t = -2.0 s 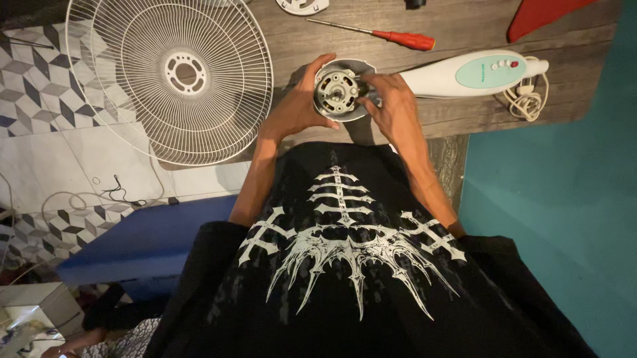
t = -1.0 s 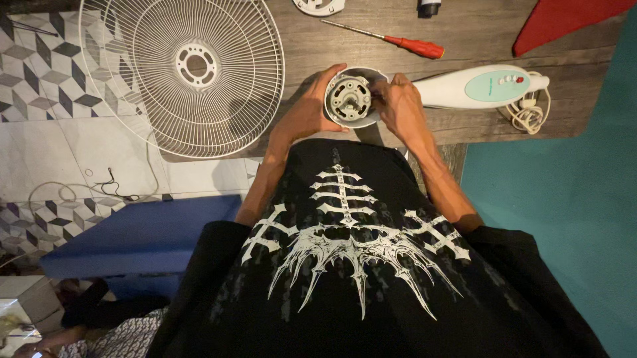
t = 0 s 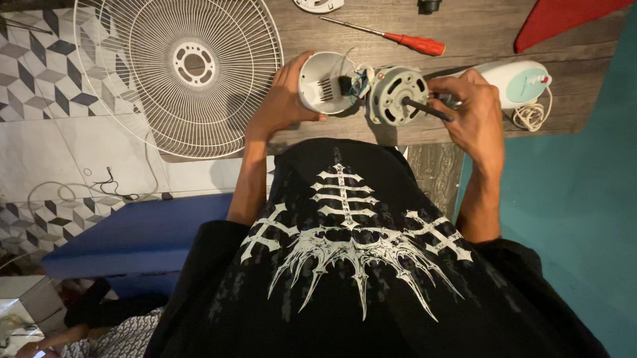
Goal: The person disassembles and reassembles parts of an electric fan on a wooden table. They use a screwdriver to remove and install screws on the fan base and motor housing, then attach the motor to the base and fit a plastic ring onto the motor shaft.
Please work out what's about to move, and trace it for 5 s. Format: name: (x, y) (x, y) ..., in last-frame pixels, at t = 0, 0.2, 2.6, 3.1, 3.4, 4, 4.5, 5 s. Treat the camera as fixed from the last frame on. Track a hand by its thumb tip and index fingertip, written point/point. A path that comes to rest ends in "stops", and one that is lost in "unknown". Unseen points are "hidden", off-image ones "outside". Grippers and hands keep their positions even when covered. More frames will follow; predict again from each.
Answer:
white plastic motor cover: (326, 83) (314, 66) hidden hidden hidden hidden hidden hidden
metal fan motor with shaft: (398, 96) (410, 93) (361, 59) (360, 56) (361, 57) (357, 57) (355, 67) (355, 75)
white fan column with teal control panel and cord: (498, 85) (504, 84) (494, 47) (494, 40) (494, 46) (490, 48) (483, 73) (481, 83)
left hand: (323, 127)/(309, 54) (319, 109)/(291, 39) unknown
right hand: (428, 102)/(429, 81) (438, 102)/(442, 79) (392, 67)/(387, 56) (392, 73)/(383, 51) (390, 69)/(384, 56) (381, 65)/(379, 54) (377, 78)/(378, 59) (402, 92)/(398, 65)

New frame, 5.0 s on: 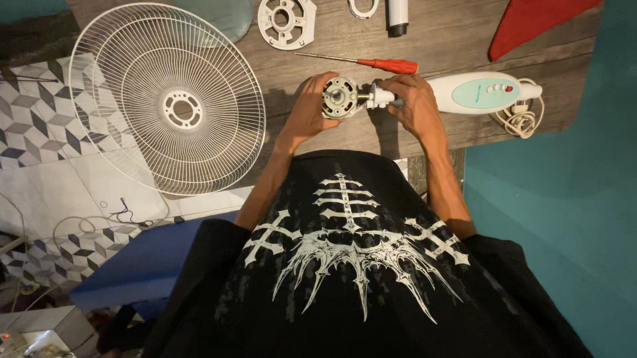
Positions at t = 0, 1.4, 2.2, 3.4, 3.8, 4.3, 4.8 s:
metal fan motor with shaft: (339, 97) (315, 106) (326, 105) (315, 71) (301, 60) stops
white fan column with teal control panel and cord: (465, 93) (460, 88) (469, 84) (456, 53) (428, 44) (434, 31) (439, 44)
left hand: (341, 122)/(334, 75) (327, 107)/(308, 102) (328, 112)/(304, 95) (335, 83)/(332, 71) (351, 59)/(345, 43) (356, 50)/(350, 32) (364, 58)/(360, 46)
right hand: (388, 109)/(381, 84) (379, 106)/(383, 76) (382, 113)/(391, 89) (397, 88)/(405, 70) (436, 52)/(451, 28) (448, 65)/(454, 7) (451, 75)/(452, 19)

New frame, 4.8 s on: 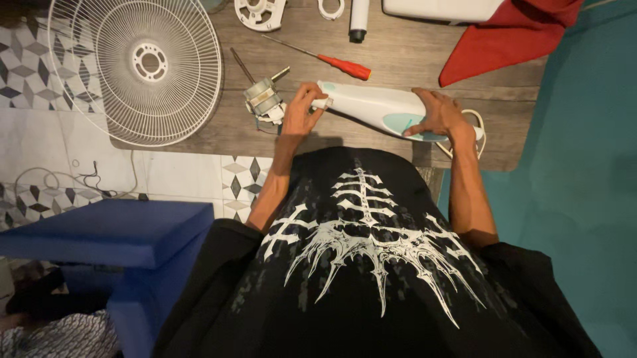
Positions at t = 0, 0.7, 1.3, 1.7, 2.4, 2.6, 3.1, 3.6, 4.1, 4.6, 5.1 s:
white fan column with teal control panel and cord: (393, 111) (387, 106) (387, 112) (382, 112) (378, 120) (381, 118) (388, 110) (386, 105) (385, 102) (384, 99) (380, 103)
red-handled screwdriver: (335, 63) (335, 63) (335, 63) (335, 63) (329, 70) (334, 68) (423, 66) (461, 98) (433, 102) (415, 97) (398, 95)
left hand: (325, 108)/(322, 97) (341, 110)/(331, 82) (343, 119)/(338, 94) (341, 122)/(336, 93) (340, 128)/(339, 101) (341, 126)/(338, 99) (341, 118)/(343, 93) (353, 119)/(346, 88) (354, 115)/(344, 87) (354, 113)/(344, 84) (361, 120)/(360, 84)
right hand: (407, 140)/(414, 92) (399, 126)/(410, 91) (392, 133)/(401, 114) (385, 138)/(407, 113) (350, 85)/(353, 69) (355, 82)/(361, 69) (436, 62)/(449, 47) (480, 96)/(500, 86) (442, 101)/(459, 90) (416, 99)/(432, 84) (396, 101)/(414, 77)

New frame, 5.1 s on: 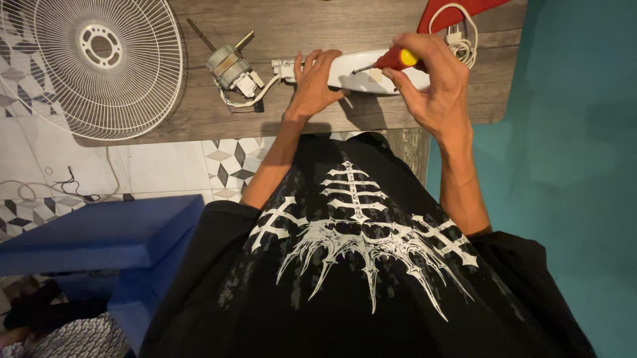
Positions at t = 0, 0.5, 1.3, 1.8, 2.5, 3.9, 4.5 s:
red-handled screwdriver: (386, 63) (379, 64) (383, 59) (380, 65) (379, 65) (382, 78) (387, 59)
right hand: (385, 70)/(403, 40) (381, 74)/(386, 44) (392, 74)/(390, 42) (389, 75)/(382, 48) (372, 81)/(378, 48) (383, 87)/(371, 60) (362, 72)/(375, 53)

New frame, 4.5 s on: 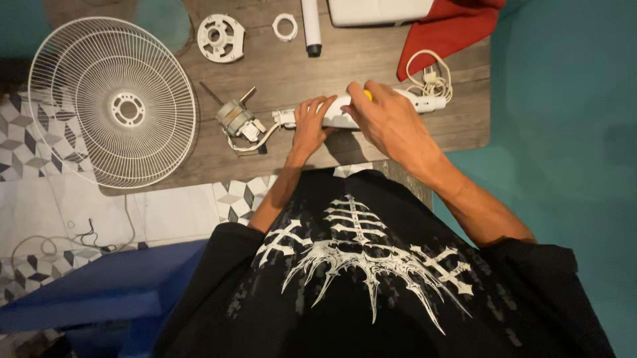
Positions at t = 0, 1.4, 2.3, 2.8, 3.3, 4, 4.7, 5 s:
red-handled screwdriver: (362, 98) (360, 109) (365, 111) (365, 114) (368, 113) (366, 105) (370, 115) (365, 110)
right hand: (347, 111)/(355, 96) (354, 108)/(373, 92) (360, 113)/(378, 102) (353, 126)/(365, 97) (372, 122)/(377, 107) (351, 106)/(378, 88) (380, 127)/(370, 102) (352, 108)/(380, 97)

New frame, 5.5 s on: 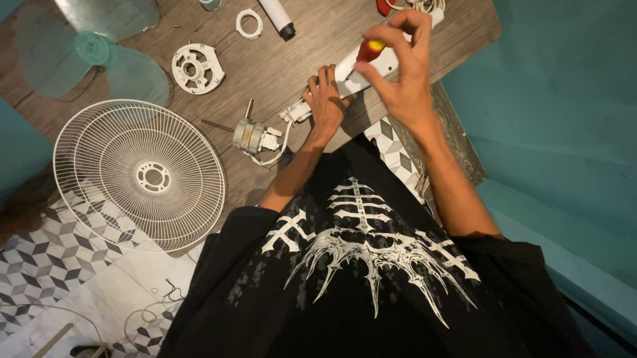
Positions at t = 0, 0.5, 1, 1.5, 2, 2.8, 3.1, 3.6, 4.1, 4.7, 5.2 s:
right hand: (361, 64)/(373, 36) (379, 64)/(381, 35) (388, 69)/(374, 43) (378, 71)/(377, 42) (375, 74)/(372, 47) (384, 75)/(379, 51) (363, 67)/(379, 39) (364, 78)/(373, 44) (364, 80)/(375, 48) (364, 75)/(378, 44) (372, 78)/(377, 48)

